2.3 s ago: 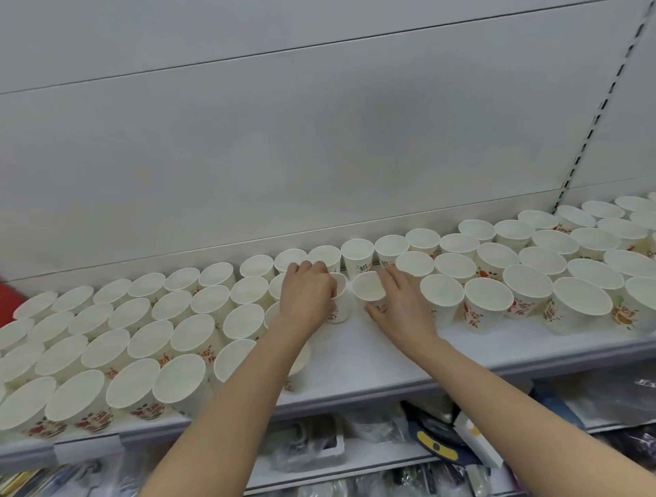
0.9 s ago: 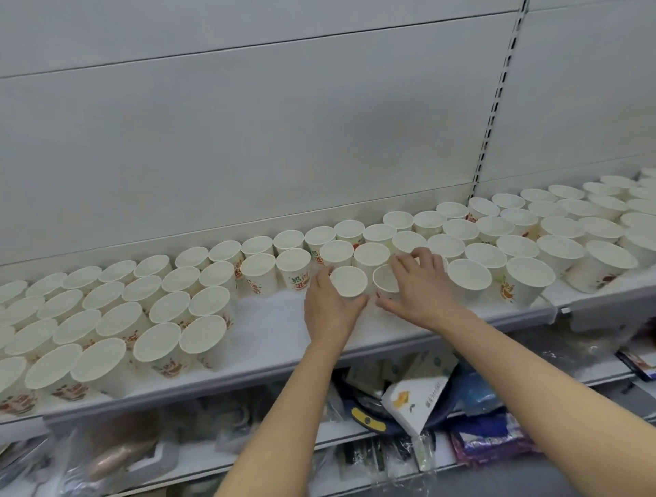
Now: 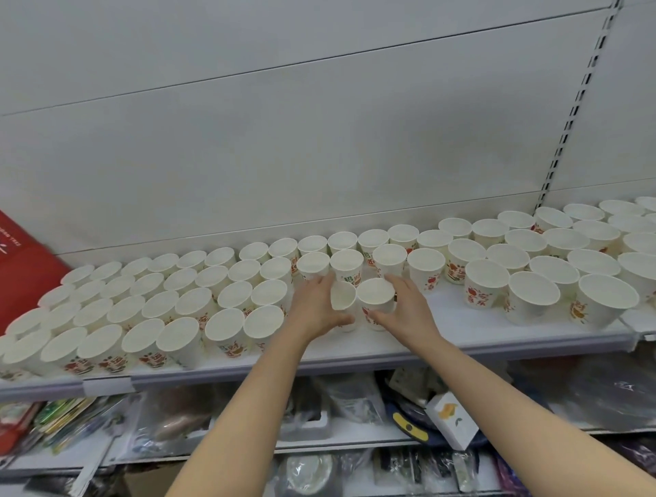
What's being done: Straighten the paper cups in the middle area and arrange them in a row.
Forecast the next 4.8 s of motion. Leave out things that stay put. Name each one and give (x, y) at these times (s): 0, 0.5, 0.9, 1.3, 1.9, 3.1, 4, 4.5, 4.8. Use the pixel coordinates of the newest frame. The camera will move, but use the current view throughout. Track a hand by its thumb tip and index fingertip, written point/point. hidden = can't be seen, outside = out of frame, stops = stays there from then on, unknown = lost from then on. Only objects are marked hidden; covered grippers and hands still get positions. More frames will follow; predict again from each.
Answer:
white printed paper cup: (341, 303) (311, 290) (309, 288) (306, 289) stops
white printed paper cup: (376, 300) (349, 291) stops
white printed paper cup: (390, 260) (390, 260) (390, 260) (390, 260) (395, 264) (322, 324) (303, 335) (297, 336) (302, 313)
white printed paper cup: (425, 268) (425, 268) (425, 268) (425, 268) (422, 269) (377, 315) (359, 320) (346, 327) (345, 328)
left hand: (355, 317)/(337, 276) (330, 296)/(301, 275) (331, 297)/(301, 274) (348, 280)/(337, 250) (380, 263)/(408, 241) (339, 323)/(308, 290) (315, 325)/(308, 320) (328, 331)/(312, 311) (349, 265)/(351, 259)
right hand: (367, 309)/(385, 272) (340, 296)/(355, 264) (339, 299)/(352, 268) (398, 289)/(410, 265) (435, 280)/(421, 242) (366, 331)/(380, 283) (350, 335)/(371, 292) (330, 338)/(352, 301) (413, 269)/(412, 258)

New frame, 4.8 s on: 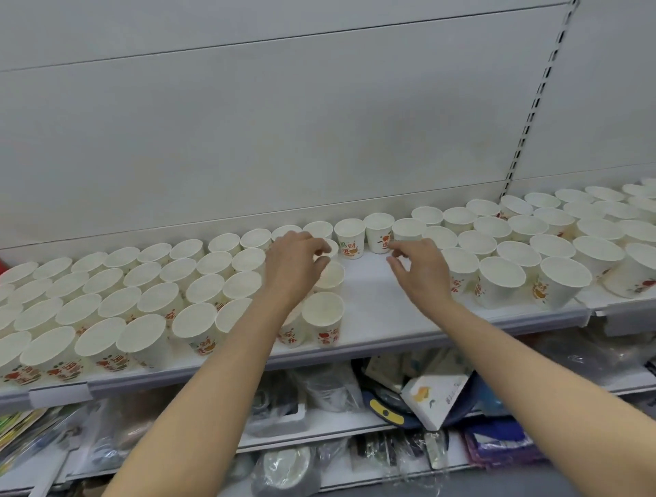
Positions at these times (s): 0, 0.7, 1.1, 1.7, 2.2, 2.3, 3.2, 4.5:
white printed paper cup: (350, 237) (349, 232) (352, 229) (360, 224) stops
white printed paper cup: (408, 232) (408, 232) (408, 232) (394, 192) (363, 251) stops
white printed paper cup: (439, 239) (439, 239) (432, 250) (443, 211) (390, 251) (391, 251) (389, 242) (389, 242)
white printed paper cup: (460, 268) (460, 268) (460, 268) (460, 268) (460, 268) (460, 268) (453, 271) (365, 275)
white printed paper cup: (499, 280) (499, 280) (499, 280) (499, 280) (499, 280) (499, 280) (493, 274) (402, 273)
left hand: (326, 253)/(328, 247) (345, 237)/(344, 240) (384, 225)/(385, 214) (390, 196)/(388, 196) (365, 254)/(362, 248) (362, 257)/(361, 247) (440, 268)/(440, 260) (366, 272)/(367, 275)
right hand: (390, 256)/(389, 245) (378, 230)/(374, 235) (422, 235)/(427, 232) (439, 218)/(441, 223) (397, 254)/(392, 250) (397, 252)/(393, 250) (469, 255)/(471, 252) (406, 280)/(406, 277)

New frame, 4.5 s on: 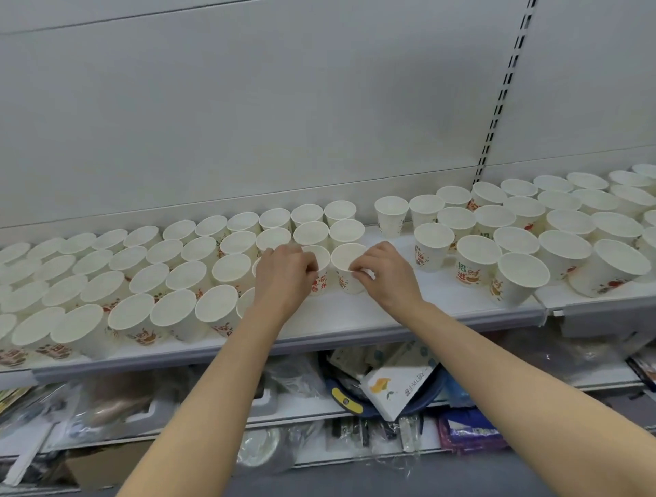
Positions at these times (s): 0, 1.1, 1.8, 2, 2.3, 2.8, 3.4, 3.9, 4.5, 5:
white printed paper cup: (392, 214) (376, 215) (378, 215) (380, 214) (377, 207) stops
white printed paper cup: (425, 209) (406, 215) (406, 213) (408, 211) (412, 206) stops
white printed paper cup: (433, 245) (433, 245) (433, 245) (433, 245) (435, 241) (388, 234) (387, 234) (387, 227) stops
white printed paper cup: (456, 221) hidden hidden hidden (456, 223) (447, 226) (423, 232) (425, 226) stops
white printed paper cup: (477, 259) (477, 259) (477, 259) (477, 259) (477, 259) (477, 259) (477, 259) (477, 259) (416, 263) (403, 261)
white printed paper cup: (518, 278) (518, 278) (518, 278) (518, 278) (518, 278) (518, 278) (518, 278) (518, 278) (505, 276) (445, 260)
left hand: (312, 265)/(314, 268) (373, 218)/(374, 217) (381, 217)/(383, 205) (380, 213)/(382, 209) (436, 249)/(436, 238) (392, 231)/(390, 233) (383, 232)/(388, 231) (461, 258)/(464, 241) (417, 266)/(417, 263) (408, 269)/(405, 255)
right hand: (355, 274)/(355, 271) (411, 208)/(410, 211) (411, 214)/(407, 209) (412, 211)/(408, 211) (452, 207)/(450, 205) (454, 227)/(450, 230) (427, 230)/(426, 231) (478, 223)/(477, 217) (510, 286)/(513, 282) (456, 273)/(455, 259)

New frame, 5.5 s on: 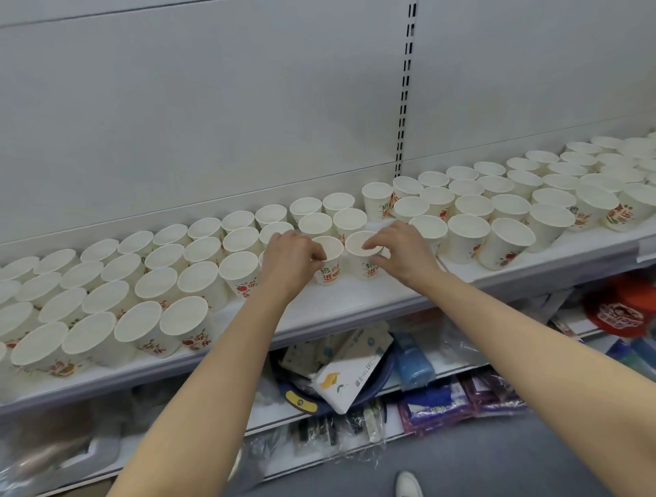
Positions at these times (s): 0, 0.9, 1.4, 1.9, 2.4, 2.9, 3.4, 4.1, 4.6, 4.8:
white printed paper cup: (427, 231) (426, 234) (429, 235) (375, 283) (254, 308) (249, 304) (248, 303) (240, 304) stops
white printed paper cup: (505, 243) (505, 243) (505, 242) (457, 263) (303, 285) (301, 290) (284, 293) stops
white printed paper cup: (466, 237) (466, 237) (466, 237) (466, 237) (466, 237) (466, 237) (466, 237) (466, 237) (466, 236) (451, 237)
left hand: (323, 257)/(325, 256) (435, 244)/(422, 219) (424, 240)/(421, 241) (369, 277)/(359, 295) (257, 302)/(251, 306) (258, 314)/(250, 308) (259, 310)/(251, 308) (316, 292)/(306, 272) (482, 241)/(471, 227) (464, 238)/(454, 237)
right hand: (369, 256)/(365, 247) (487, 250)/(495, 238) (517, 253)/(523, 244) (467, 271)/(468, 264) (305, 286)/(305, 284) (304, 297)/(303, 284) (279, 302)/(281, 294) (351, 292)/(355, 285) (501, 277)/(497, 273) (515, 244)/(508, 239)

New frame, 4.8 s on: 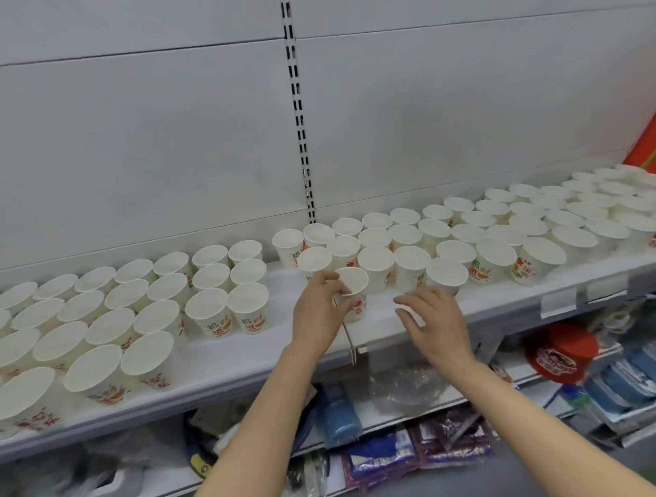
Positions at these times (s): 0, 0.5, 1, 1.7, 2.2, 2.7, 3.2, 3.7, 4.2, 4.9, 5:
white printed paper cup: (351, 292) (254, 328) (215, 342) (209, 344) (204, 343) (198, 342) hidden hidden hidden hidden hidden
white printed paper cup: (375, 266) (362, 270) (261, 337) (249, 340) stops
white printed paper cup: (289, 247) (289, 247) (289, 247) (289, 247) (289, 247) (289, 247) (291, 244) (285, 248) (279, 238) stops
white printed paper cup: (315, 262) (315, 262) (315, 262) (315, 262) (315, 262) (311, 276) (308, 286) (308, 286) (308, 286) (288, 271) (287, 271)
white printed paper cup: (343, 250) (343, 250) (343, 250) (343, 250) (343, 250) (344, 253) (348, 272) (348, 272) (348, 272) (316, 260) (316, 260)
left hand: (355, 296)/(348, 294) (254, 329)/(251, 340) (217, 347)/(209, 348) (216, 355)/(204, 355) (275, 291)/(272, 273) (309, 278)/(306, 279) (286, 245)/(285, 240) (276, 244)/(283, 244) (311, 265)/(300, 264) (291, 279)/(282, 275) (298, 266)/(287, 263)
right hand: (402, 305)/(399, 298) (366, 276)/(363, 273) (262, 342)/(258, 335) (247, 355)/(248, 337) (320, 291)/(323, 279) (346, 265)/(342, 257) (331, 245)/(333, 241) (320, 238)/(318, 243) (336, 242)/(340, 242) (307, 270)/(317, 268) (311, 253)/(319, 253)

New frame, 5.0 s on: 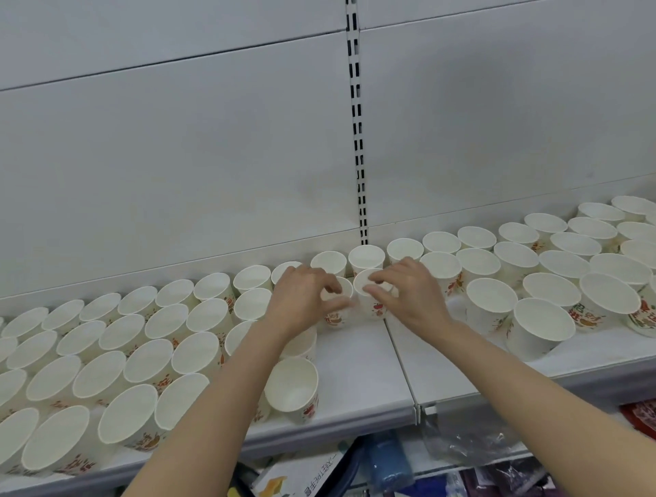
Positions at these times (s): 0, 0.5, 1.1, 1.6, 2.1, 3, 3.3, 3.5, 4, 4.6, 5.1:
white printed paper cup: (489, 303) (489, 303) (489, 303) (489, 303) (487, 301) (358, 340) (356, 332) (355, 332) (349, 331) stops
white printed paper cup: (539, 327) (539, 327) (539, 327) (539, 327) (539, 327) (435, 331) (394, 326) (393, 327) stops
left hand: (351, 299)/(337, 292) (338, 265)/(339, 266) (341, 308)/(335, 297) (349, 305)/(344, 290) (494, 324)/(492, 303) (351, 344)/(353, 341) (362, 351)/(357, 334) (351, 340)/(349, 338) (364, 338)/(355, 339) (392, 325)/(382, 308) (580, 316)/(527, 267)
right hand: (366, 285)/(374, 283) (365, 257)/(365, 265) (380, 307)/(380, 294) (378, 300)/(379, 288) (578, 347)/(573, 334) (445, 348)/(443, 342) (394, 345)/(395, 331) (391, 343)/(399, 326) (380, 334)/(400, 301) (413, 334)/(433, 299) (609, 321)/(633, 294)

